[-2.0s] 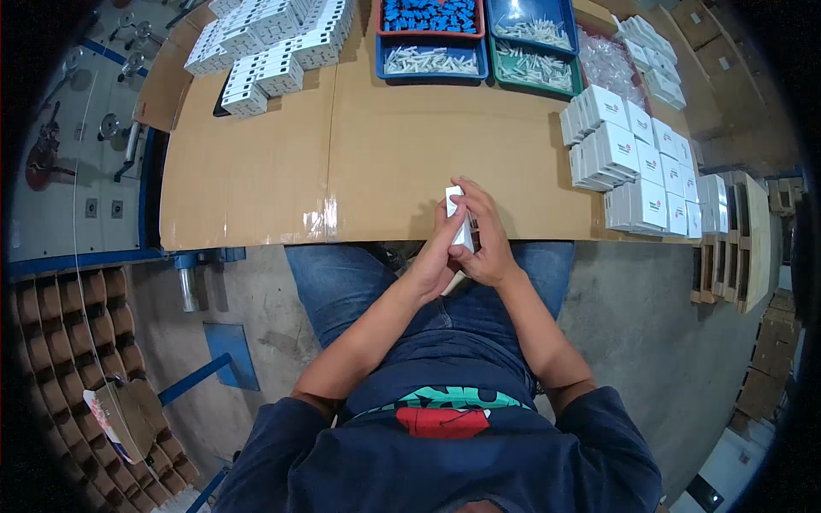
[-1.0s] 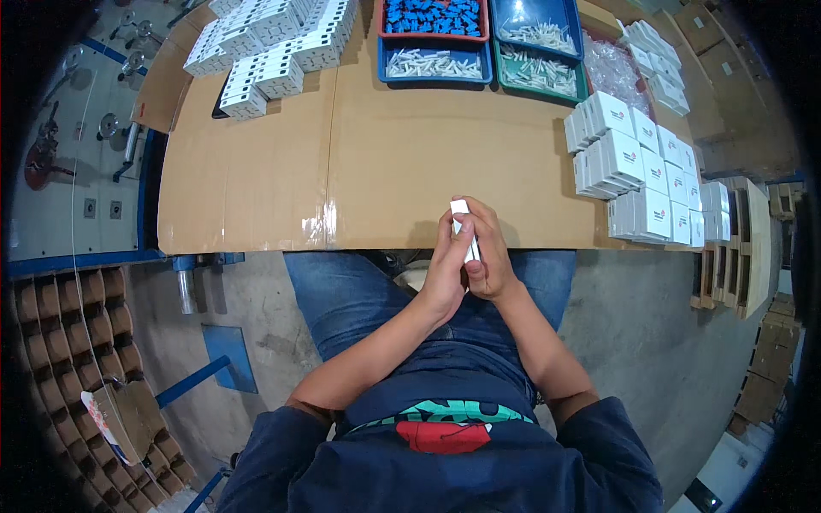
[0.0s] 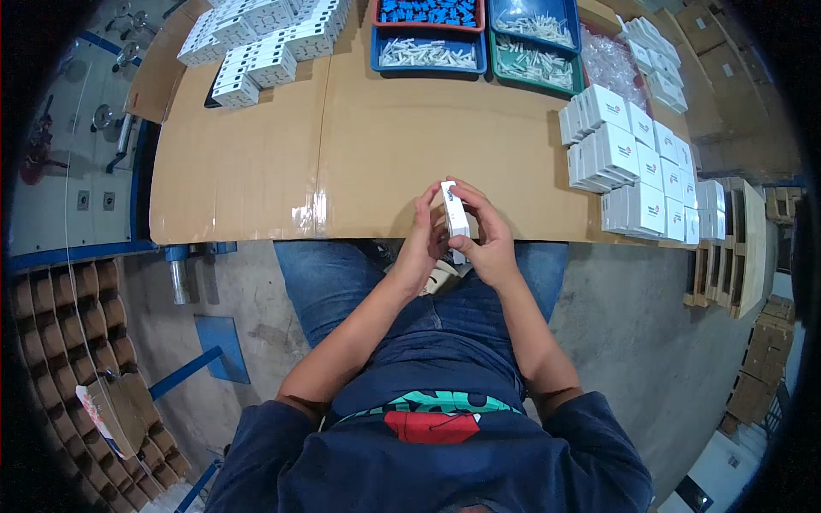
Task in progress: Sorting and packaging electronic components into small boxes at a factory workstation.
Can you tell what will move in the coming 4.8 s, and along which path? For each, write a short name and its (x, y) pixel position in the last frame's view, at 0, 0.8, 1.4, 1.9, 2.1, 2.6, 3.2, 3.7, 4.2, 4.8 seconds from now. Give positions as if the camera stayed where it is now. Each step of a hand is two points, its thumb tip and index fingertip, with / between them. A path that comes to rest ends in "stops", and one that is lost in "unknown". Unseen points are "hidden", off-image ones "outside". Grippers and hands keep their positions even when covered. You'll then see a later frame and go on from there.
small white cardboard box: (455, 218) (443, 257) (438, 250) (436, 252) (432, 237) (452, 224) (453, 227) (446, 239) stops
left hand: (424, 205)/(437, 180) (426, 229)/(440, 180) (430, 219)/(441, 206) (416, 206)/(436, 206) (411, 201)/(429, 198) (449, 211)/(463, 208) (441, 212)/(466, 216) (410, 200)/(456, 211) (421, 208)/(461, 214) (421, 211)/(464, 216)
right hand: (443, 245)/(452, 189) (432, 308)/(429, 218) (422, 267)/(424, 199) (432, 253)/(430, 199) (433, 250)/(427, 209) (443, 259)/(455, 194) (447, 265)/(450, 200) (430, 285)/(446, 202) (431, 284)/(439, 204) (442, 292)/(445, 209)

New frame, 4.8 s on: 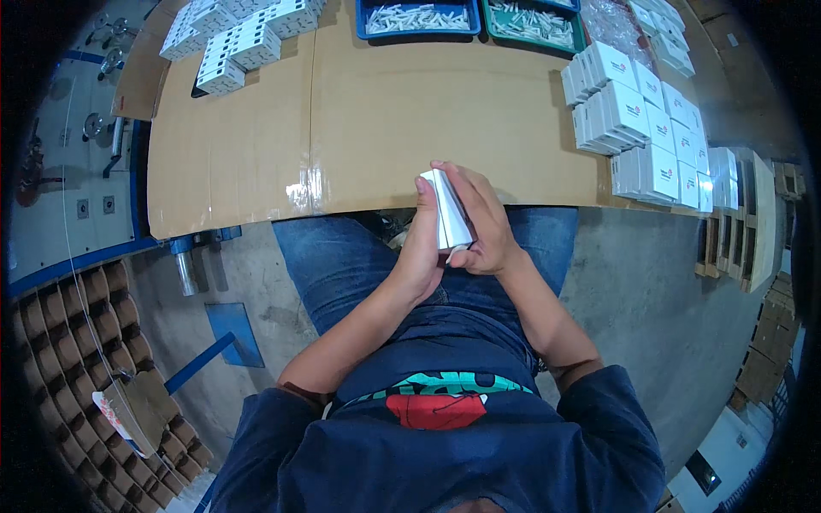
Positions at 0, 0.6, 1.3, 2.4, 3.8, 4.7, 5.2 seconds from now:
small white cardboard box: (446, 212) (444, 214) (430, 201) (426, 167) (423, 161) (429, 158) (424, 153)
left hand: (416, 177)/(465, 181) (417, 170)/(461, 177) (405, 167)/(449, 175) (408, 167)/(401, 152) (393, 150)/(398, 140) (399, 157)/(403, 152) (409, 156)/(415, 148)
right hand: (444, 264)/(442, 174) (425, 260)/(439, 169) (434, 226)/(428, 182) (437, 184)/(438, 158) (426, 162)/(432, 141) (435, 146)/(434, 132) (428, 154)/(430, 124)

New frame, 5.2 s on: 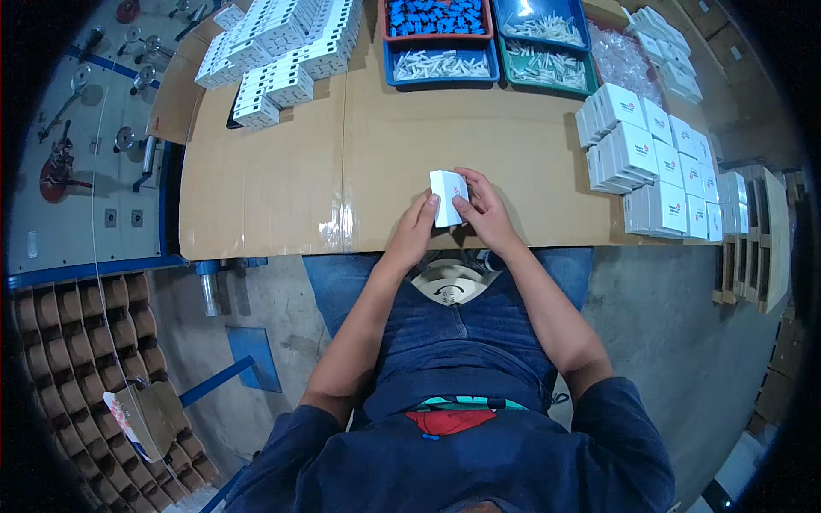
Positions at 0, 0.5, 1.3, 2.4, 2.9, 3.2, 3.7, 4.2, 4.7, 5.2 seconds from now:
small white cardboard box: (449, 198) (449, 194) (450, 203) (454, 203) (459, 201) (458, 202) (454, 198) (434, 206) (443, 215) (447, 210)
left hand: (435, 200)/(441, 192) (438, 182)/(446, 173) (448, 195)/(458, 187) (469, 221)/(433, 168) (448, 193)/(465, 193) (449, 196)/(467, 193) (445, 197)/(463, 192) (397, 191)/(445, 195) (410, 190)/(455, 197) (419, 189)/(456, 190)
right hand: (452, 199)/(454, 170) (440, 219)/(448, 170) (444, 228)/(446, 178) (461, 201)/(459, 166) (450, 224)/(451, 181) (457, 223)/(449, 186) (463, 220)/(449, 180) (441, 241)/(438, 191) (436, 247)/(438, 187) (449, 235)/(440, 187)

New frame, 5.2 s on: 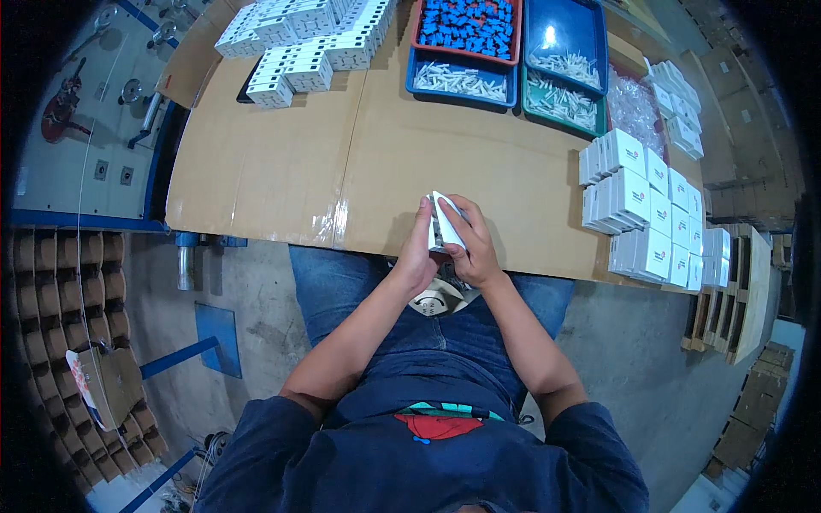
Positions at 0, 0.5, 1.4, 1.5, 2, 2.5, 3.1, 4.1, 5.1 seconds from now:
left hand: (420, 198)/(453, 206) (437, 215)/(421, 188) (442, 216)/(431, 186) (441, 216)/(429, 186) (443, 217)/(427, 184) (444, 217)/(428, 185) (458, 243)/(426, 184) (457, 240)/(425, 189) (450, 228)/(418, 189)
right hand: (444, 248)/(441, 200) (440, 240)/(448, 193) (433, 246)/(444, 192) (437, 239)/(443, 192) (447, 227)/(441, 193) (450, 223)/(442, 193) (456, 227)/(454, 189) (464, 218)/(444, 192) (435, 234)/(454, 189)

